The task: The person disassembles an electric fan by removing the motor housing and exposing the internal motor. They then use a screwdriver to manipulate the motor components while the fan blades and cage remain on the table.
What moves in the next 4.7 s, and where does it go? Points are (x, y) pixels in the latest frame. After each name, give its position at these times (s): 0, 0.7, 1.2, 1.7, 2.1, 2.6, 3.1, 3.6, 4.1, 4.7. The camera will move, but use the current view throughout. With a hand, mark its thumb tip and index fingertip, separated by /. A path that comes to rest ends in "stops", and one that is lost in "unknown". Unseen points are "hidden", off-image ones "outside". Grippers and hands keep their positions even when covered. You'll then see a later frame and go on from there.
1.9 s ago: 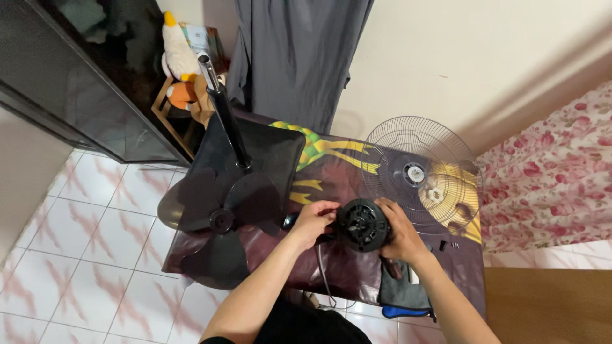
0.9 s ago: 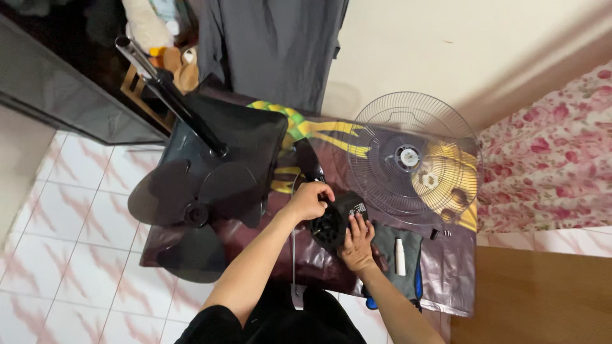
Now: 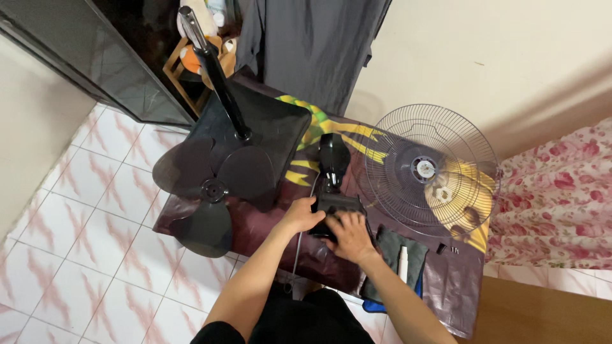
black plastic motor housing: (340, 210) (331, 211) (333, 211) (334, 211) (342, 220) (338, 221) (339, 227) (341, 218) (340, 220) (334, 220)
brown-handled screwdriver: (376, 246) (376, 246) (376, 246) (376, 246) (376, 246) (376, 246) (375, 241) (375, 238) (380, 225) (364, 219)
left hand: (322, 212)/(318, 206) (321, 209)/(315, 200) (324, 208)/(316, 199) (324, 206)/(315, 198) (323, 211)/(314, 194) (324, 201)/(314, 192) stops
right hand: (325, 242)/(326, 216) (324, 238)/(322, 196) (324, 237)/(325, 195) (326, 236)/(328, 196) (332, 197)/(340, 198) (325, 199)/(351, 180) (329, 206)/(354, 188) (367, 211)/(376, 210) (378, 224)/(379, 215) (354, 217)/(346, 207)

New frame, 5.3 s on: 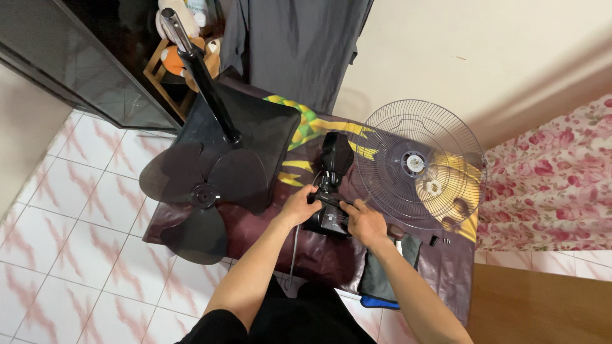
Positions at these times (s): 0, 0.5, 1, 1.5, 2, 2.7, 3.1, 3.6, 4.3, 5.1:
round black motor front cover: (311, 206) (311, 207) (312, 206) (304, 205) (293, 202) (289, 208) (274, 201) (305, 240) (378, 265) (410, 261)
brown-handled screwdriver: (368, 217) (365, 214) (364, 211) (381, 220) (376, 219) (377, 248) stops
left hand: (319, 203)/(315, 189) (320, 203)/(316, 190) (322, 203)/(317, 191) (311, 200)/(307, 186) (294, 191)/(288, 181) (286, 196)/(280, 184) (271, 204)/(264, 189) (290, 237)/(293, 228) (362, 268)/(360, 253) (414, 282)/(402, 264)
right hand: (351, 214)/(341, 203) (352, 218)/(342, 201) (350, 216)/(341, 200) (360, 208)/(357, 198) (361, 211)/(364, 201) (313, 208)/(320, 191) (324, 228)/(337, 222) (320, 256)/(320, 249) (416, 278)/(411, 268) (439, 295)/(441, 289)

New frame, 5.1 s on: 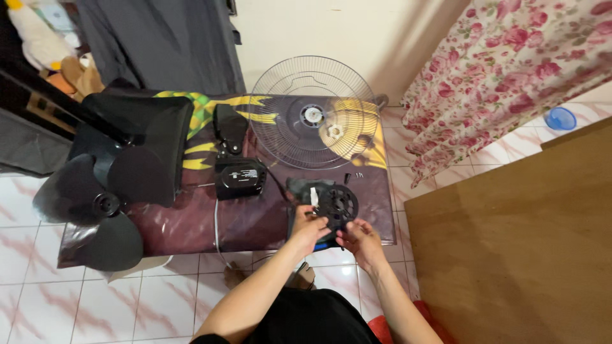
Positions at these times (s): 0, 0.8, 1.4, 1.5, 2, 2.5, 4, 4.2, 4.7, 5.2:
black plastic motor housing: (241, 179) (241, 179) (250, 186) (247, 187) (240, 186) (241, 186) (248, 154) (242, 142) (250, 134) (282, 154)
round black motor front cover: (335, 206) (365, 203) (362, 212) stops
fan motor with black neck and cord: (229, 155) (229, 155) (237, 164) (236, 165) (227, 163) (226, 162) (223, 168) (218, 161) stops
left hand: (326, 219)/(315, 207) (279, 206)/(272, 200) (225, 202)/(221, 186) (221, 199)/(217, 181) (216, 188)/(216, 185) (214, 184)/(215, 185) (202, 155)/(203, 159) (188, 149)/(192, 153) (171, 158)/(176, 162) (170, 160)/(176, 162)
right hand: (352, 224)/(356, 219) (358, 203)/(367, 196) (265, 195)/(283, 177) (260, 191)/(279, 178) (249, 187)/(265, 175) (248, 188)/(264, 175) (259, 147)/(260, 143) (243, 140)/(259, 131) (245, 131)/(271, 114) (278, 151)/(303, 141)

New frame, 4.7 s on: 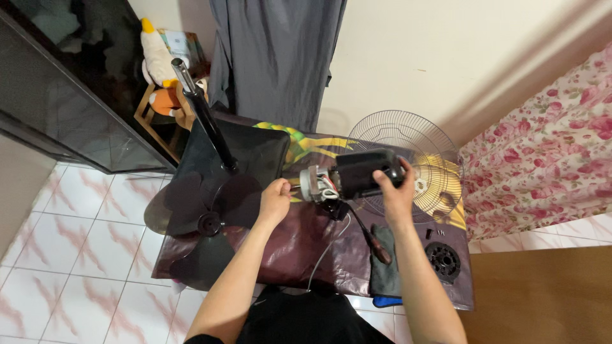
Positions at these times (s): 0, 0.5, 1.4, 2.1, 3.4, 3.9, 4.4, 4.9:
black plastic motor housing: (368, 174) (383, 194) (361, 224) (345, 229) (305, 237) (290, 230) stops
fan motor with black neck and cord: (323, 188) (326, 190) (310, 176) (279, 182) (286, 178) stops
left hand: (288, 184)/(290, 188) (288, 185)/(290, 188) (285, 185)/(288, 181) (261, 199)/(267, 198) (302, 212)/(298, 196) (328, 199)/(325, 181) (330, 199)/(325, 178) (352, 215)/(353, 195)
right hand: (377, 174)/(397, 160) (391, 193)/(409, 186) (359, 219)/(384, 200) (342, 221)/(361, 202) (347, 204)/(346, 199) (343, 199)/(342, 175) (343, 193)/(343, 191) (353, 210)/(350, 211)

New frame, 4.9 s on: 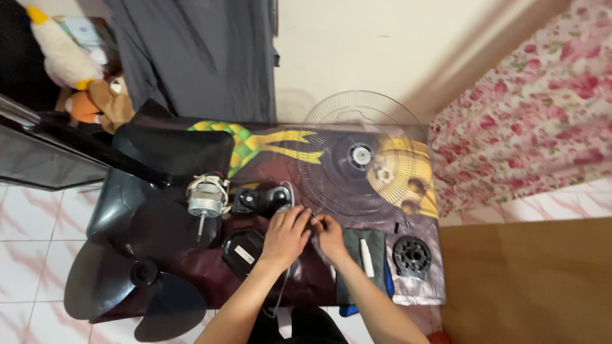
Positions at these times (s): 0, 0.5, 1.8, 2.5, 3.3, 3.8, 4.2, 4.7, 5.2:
black plastic motor housing: (246, 252) (246, 252) (246, 252) (246, 252) (263, 238) (265, 238) (273, 240) (298, 239) (274, 254)
small metal screw: (315, 219) (341, 261) (415, 225) (421, 221) (421, 221) (421, 221) (421, 221) hidden hidden
left hand: (308, 234)/(308, 211) (340, 263)/(344, 253) (409, 241)/(406, 226) (392, 255)/(390, 235) (273, 276)/(257, 264) (265, 248)/(247, 257) (278, 266)/(254, 248) (255, 275)/(205, 243) (252, 303)/(237, 235)
right hand: (316, 220)/(314, 220) (344, 252)/(339, 252) (416, 225)/(417, 227) (448, 251)/(451, 243) (343, 272)/(352, 256) (339, 258)/(348, 243) (315, 241)/(321, 231) (311, 283)/(319, 235) (273, 317)/(303, 265)

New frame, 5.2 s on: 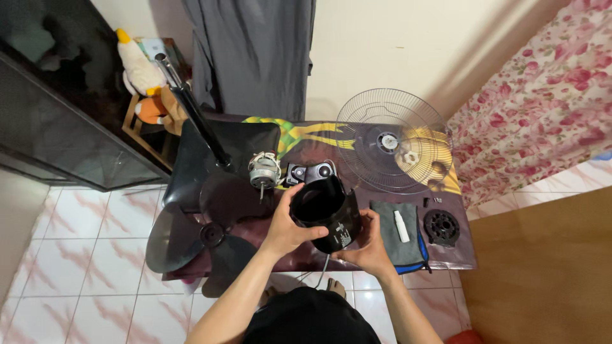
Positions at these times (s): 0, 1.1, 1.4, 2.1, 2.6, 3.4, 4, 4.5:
black plastic motor housing: (325, 214) (343, 230) (340, 231) (344, 230) (345, 213) (343, 221) (344, 216) (345, 201)
small white bottle: (401, 226) (401, 226) (401, 226) (401, 226) (401, 226) (401, 226) (401, 218) (375, 214)
left hand: (324, 232)/(304, 185) (343, 211)/(321, 193) (335, 208)/(322, 197) (326, 211)/(317, 191) (354, 229)/(321, 193) (338, 214)/(328, 199) (348, 211)/(313, 198) (350, 211)/(314, 193)
right hand: (333, 256)/(356, 212) (362, 231)/(364, 210) (359, 231)/(361, 213) (368, 228)/(363, 209) (363, 220)/(360, 200) (374, 211)/(355, 212) (391, 225)/(403, 216) (373, 220)/(378, 212)

